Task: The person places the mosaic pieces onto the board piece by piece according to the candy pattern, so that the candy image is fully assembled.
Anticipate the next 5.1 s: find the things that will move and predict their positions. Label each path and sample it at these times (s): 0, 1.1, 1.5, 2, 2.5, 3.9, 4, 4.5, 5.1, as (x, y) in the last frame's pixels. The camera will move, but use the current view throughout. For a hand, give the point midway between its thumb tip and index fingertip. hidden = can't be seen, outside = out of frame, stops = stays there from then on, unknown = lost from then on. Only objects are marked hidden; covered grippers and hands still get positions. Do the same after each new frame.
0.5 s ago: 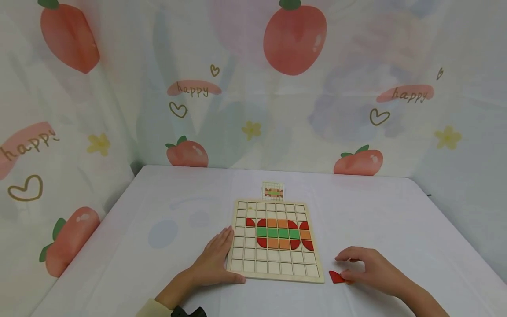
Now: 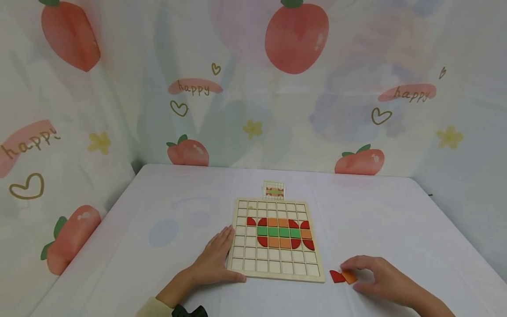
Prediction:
orange square mosaic tile: (349, 276) (338, 267) (322, 253) (301, 242) (281, 235) (252, 230) stops
right hand: (351, 276) (343, 268) (328, 254) (307, 243) (287, 236) (260, 231) (259, 231) (259, 231) (271, 236)

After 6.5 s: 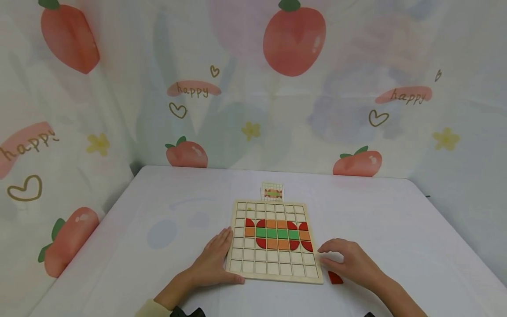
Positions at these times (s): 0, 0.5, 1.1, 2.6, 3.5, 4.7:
red quarter-circle mosaic tile: (335, 278) (334, 278) (332, 271) (337, 274) (327, 266) (278, 248)
right hand: (326, 257) (337, 276) (335, 270) (341, 275) (329, 266) (282, 251)

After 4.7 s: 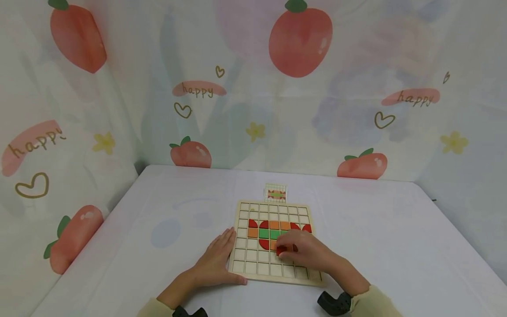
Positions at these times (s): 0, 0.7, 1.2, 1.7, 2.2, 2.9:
red quarter-circle mosaic tile: (281, 250) (258, 244) (252, 244) stops
right hand: (285, 252) (262, 245) (262, 244) (260, 244) (260, 242) (309, 249)

